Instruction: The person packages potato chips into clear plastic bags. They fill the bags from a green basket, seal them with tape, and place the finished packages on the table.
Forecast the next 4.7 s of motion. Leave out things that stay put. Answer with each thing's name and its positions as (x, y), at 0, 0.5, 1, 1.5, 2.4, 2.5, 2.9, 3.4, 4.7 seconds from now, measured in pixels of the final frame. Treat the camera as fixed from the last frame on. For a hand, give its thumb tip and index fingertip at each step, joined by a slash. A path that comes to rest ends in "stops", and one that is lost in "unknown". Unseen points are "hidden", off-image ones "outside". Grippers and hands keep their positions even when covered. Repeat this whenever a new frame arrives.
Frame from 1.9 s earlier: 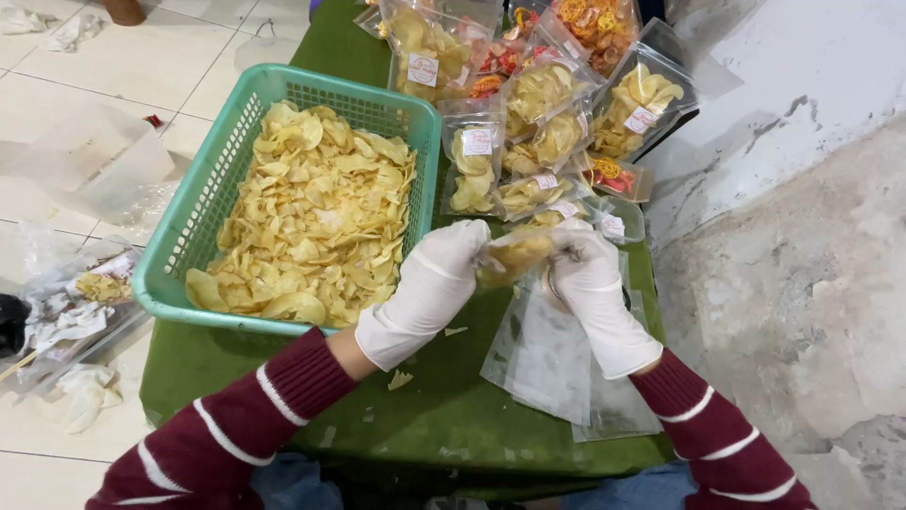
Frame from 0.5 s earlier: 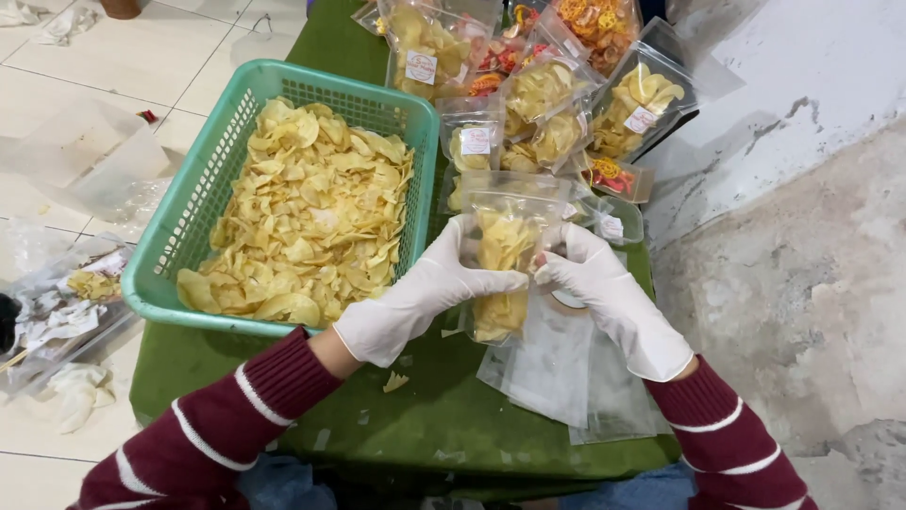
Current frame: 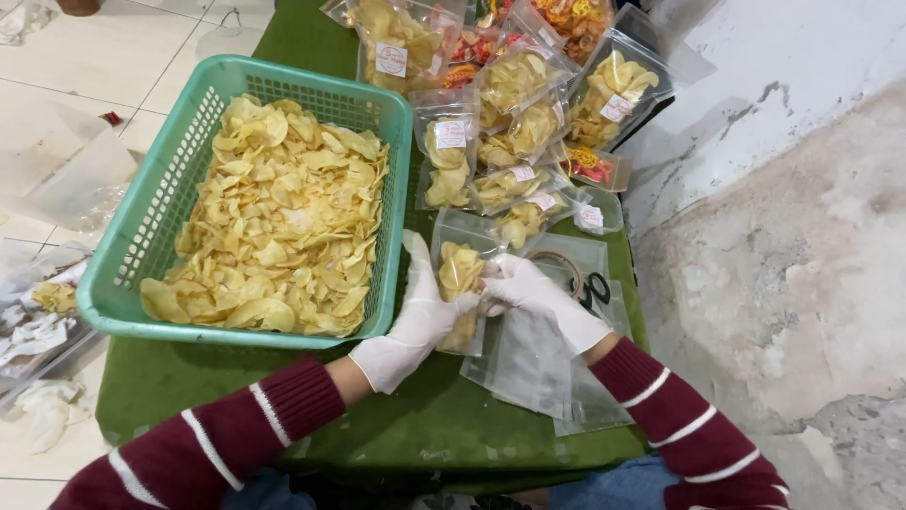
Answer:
left hand: (478, 296)/(411, 234) (477, 260)/(435, 234) (471, 293)/(433, 227) (483, 307)/(446, 229) (480, 303)/(458, 237) (480, 304)/(458, 239) (477, 304)/(459, 242) stops
right hand: (474, 290)/(480, 279) (608, 218)/(602, 209) (591, 218)/(595, 206) (600, 212)/(607, 212) (614, 204)/(609, 200) (615, 203)/(600, 203) (594, 213)/(601, 208) (601, 218)/(605, 214) (588, 221)/(592, 217)

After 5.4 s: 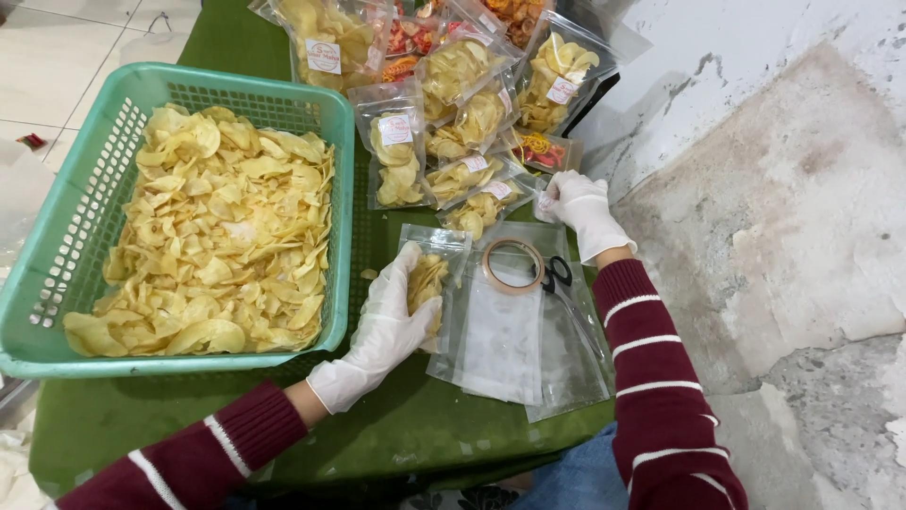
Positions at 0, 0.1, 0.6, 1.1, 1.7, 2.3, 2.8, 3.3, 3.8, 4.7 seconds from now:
small clear bag of potato chips: (428, 286) (427, 286) (425, 286) (420, 291) (393, 297) (423, 304) (425, 305) (429, 319) (425, 336) (418, 281)
small white label with red print: hidden (549, 199) (558, 189) (533, 177) (419, 263) (444, 274) (434, 280) (441, 280) (440, 285) hidden
roll of clear tape: (512, 265) (512, 265) (512, 265) (512, 265) (512, 265) (512, 265) (512, 265) (512, 265) (509, 262) (468, 300)
left hand: (439, 301)/(419, 245) (439, 301)/(419, 245) (440, 301)/(418, 245) (433, 287)/(411, 237) (433, 292)/(365, 228) (430, 300)/(406, 259) (450, 318)/(445, 271) (455, 313)/(445, 257) (450, 302)/(447, 257) (456, 303)/(459, 289)
right hand: (546, 204)/(550, 200) (547, 204)/(554, 198) (564, 184)/(561, 182) (541, 176)/(539, 163) (433, 262)/(431, 255) (447, 270)/(458, 269) (446, 263)/(452, 266) (525, 256)/(520, 232) (509, 285)/(513, 279) (487, 322)/(495, 307)

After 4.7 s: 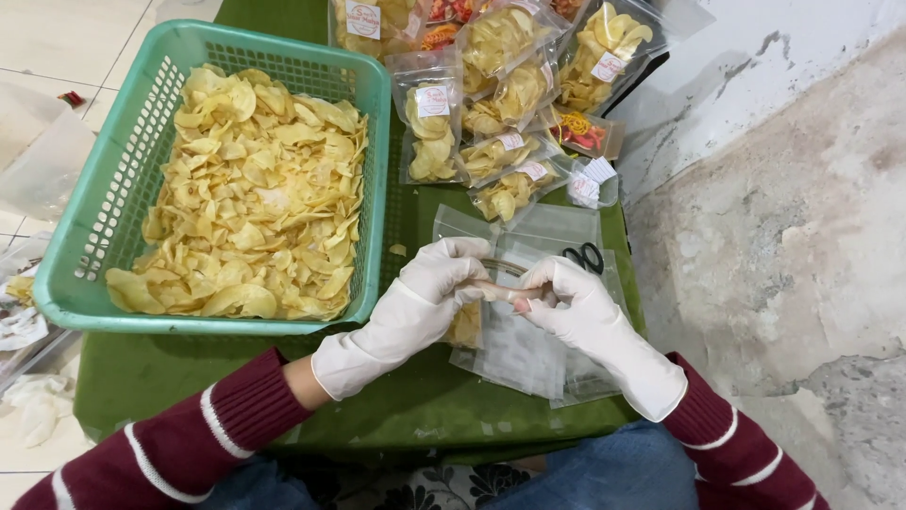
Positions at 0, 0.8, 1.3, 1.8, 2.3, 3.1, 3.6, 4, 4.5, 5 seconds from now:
roll of clear tape: (501, 280) (497, 296) (493, 271) (473, 262) (478, 267) (493, 279) (479, 299) (484, 309) (526, 352) (531, 367)
left hand: (486, 283)/(490, 269) (500, 307)/(493, 304) (505, 301)/(492, 297) (486, 300)/(475, 296) (490, 303)/(481, 304) (505, 322)/(514, 266) (491, 316)/(507, 241) (502, 332)/(518, 260) (510, 361)/(533, 278) (504, 365)/(564, 327)
right hand: (515, 305)/(524, 290) (510, 306)/(525, 302) (515, 294)/(534, 242) (520, 291)/(528, 277) (517, 290)/(523, 291) (532, 293)/(541, 301) (524, 323)/(532, 330) (531, 301)/(542, 307) (566, 328)/(571, 344) (580, 358)/(585, 365)

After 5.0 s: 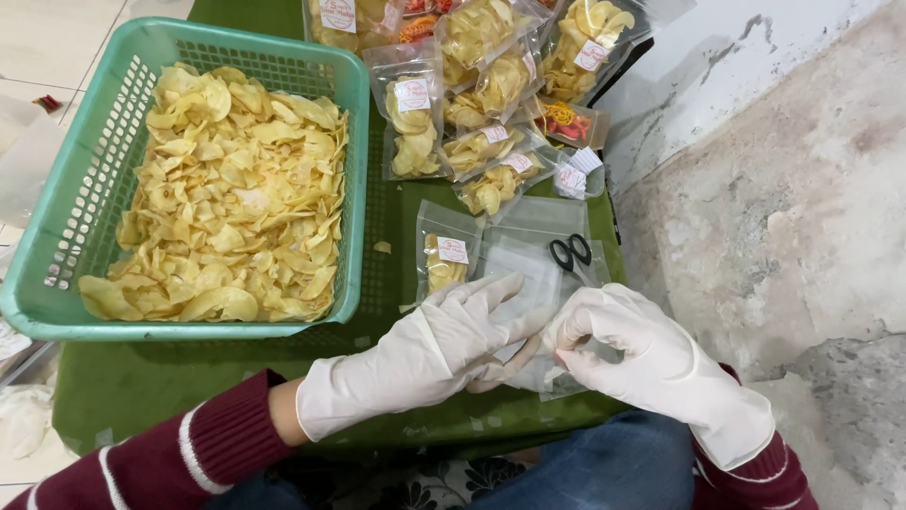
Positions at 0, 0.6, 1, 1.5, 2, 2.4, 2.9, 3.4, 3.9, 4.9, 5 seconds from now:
roll of clear tape: (507, 363) (501, 382) (492, 398) (458, 322) (479, 316) (505, 249) (516, 239) (514, 242) (510, 266) hidden hidden
left hand: (490, 360)/(548, 320) (535, 338)/(521, 262) (531, 377)/(500, 364) (488, 291)/(467, 295) (489, 277)/(474, 285) (443, 206)/(430, 232) (449, 213)/(442, 226) (429, 233)/(419, 247) (433, 241)/(418, 255) (425, 242)/(414, 251) (426, 240)/(412, 249)
right hand: (563, 351)/(569, 357) (551, 362)/(555, 369) (527, 373)/(537, 386) (516, 370)/(517, 266) (484, 331)/(493, 328) (533, 277)/(536, 259) (526, 237)/(515, 202) (515, 233)/(496, 209) (498, 267)/(492, 240) (478, 250)/(477, 248) (480, 251)/(477, 247)

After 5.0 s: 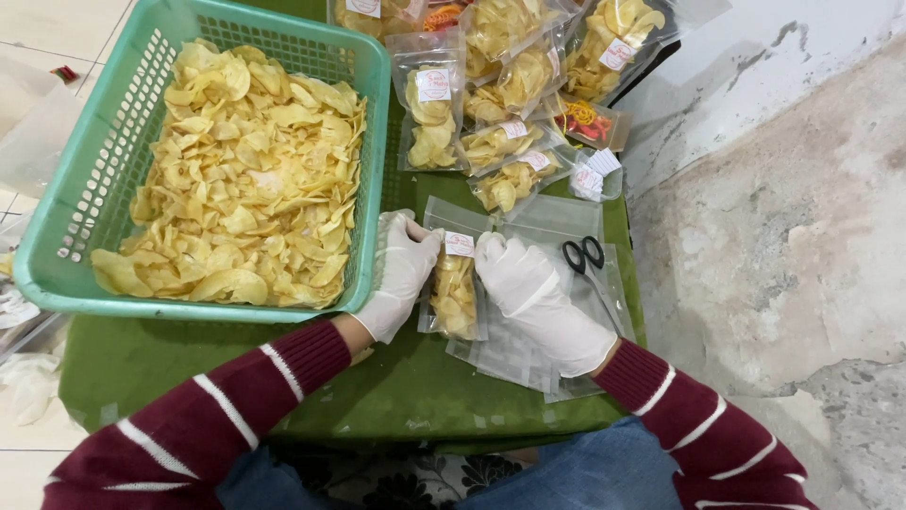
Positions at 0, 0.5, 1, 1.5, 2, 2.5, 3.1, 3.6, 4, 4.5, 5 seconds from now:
small clear bag of potato chips: (454, 272) (447, 278) (448, 273) (434, 276) (436, 286) (434, 286) (426, 285) (410, 295) (399, 294) stops
small white label with red print: (459, 244) (463, 244) (463, 243) (448, 248) (446, 252) (446, 254) (441, 253) (433, 257) stops
black-handled scissors: (589, 269) (589, 269) (589, 269) (589, 269) (589, 269) (589, 269) (572, 253) (568, 255) (604, 242) (518, 261) (514, 256)
left hand: (441, 234)/(427, 242) (423, 233)/(416, 221) (459, 206)/(380, 178) (446, 225)/(416, 207) (442, 231)/(421, 220) (443, 233)/(419, 218) (443, 224)/(417, 210) (445, 224)/(419, 207) (445, 227)/(418, 205) (442, 234)/(407, 196) (447, 229)/(414, 192)
right hand: (495, 248)/(493, 244) (494, 246)/(493, 246) (496, 246)/(495, 244) (494, 245)/(491, 245) (489, 254)/(487, 250) (557, 224)/(551, 198) (569, 266)/(572, 245) (571, 258)/(573, 243) (595, 231)/(589, 215) (519, 271)/(528, 239) (517, 272)/(524, 232)

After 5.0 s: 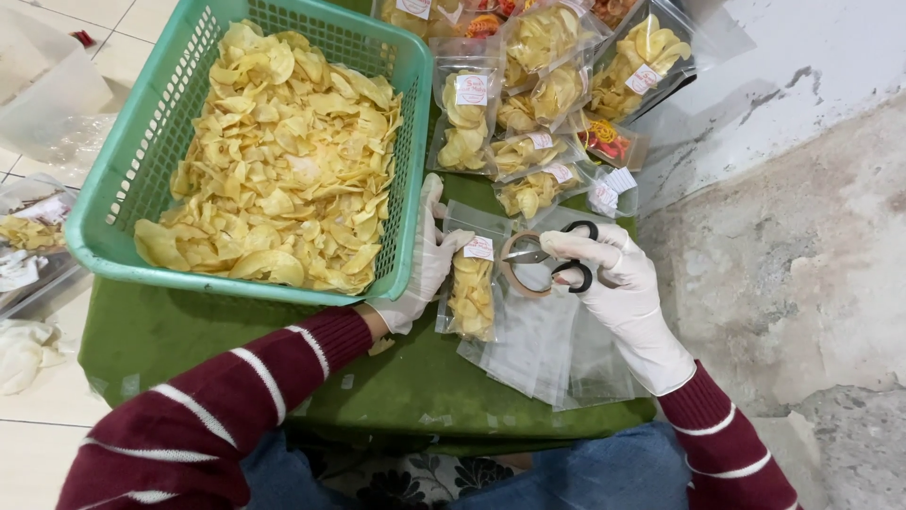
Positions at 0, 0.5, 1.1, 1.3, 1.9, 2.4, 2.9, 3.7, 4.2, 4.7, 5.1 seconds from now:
black-handled scissors: (552, 256) (545, 255) (547, 258) (557, 255) (617, 246) (603, 256) (586, 269) stops
left hand: (478, 227)/(447, 188) (474, 229)/(438, 179) (475, 229)/(438, 179) (471, 230)/(435, 182) (473, 226)/(441, 183) (481, 224)/(454, 209) (465, 214)/(433, 182) (439, 215)/(407, 179) (432, 212)/(412, 177) (424, 212)/(419, 182) (466, 207)/(443, 197)
right hand: (551, 273)/(560, 235) (541, 261)/(541, 236) (539, 258)/(541, 242) (546, 254)/(545, 237) (615, 241)/(613, 223) (543, 255)/(555, 213) (510, 259)/(497, 223) (478, 255)/(454, 213) (491, 248)/(452, 211) (483, 222)/(473, 203) (468, 264)/(453, 217)

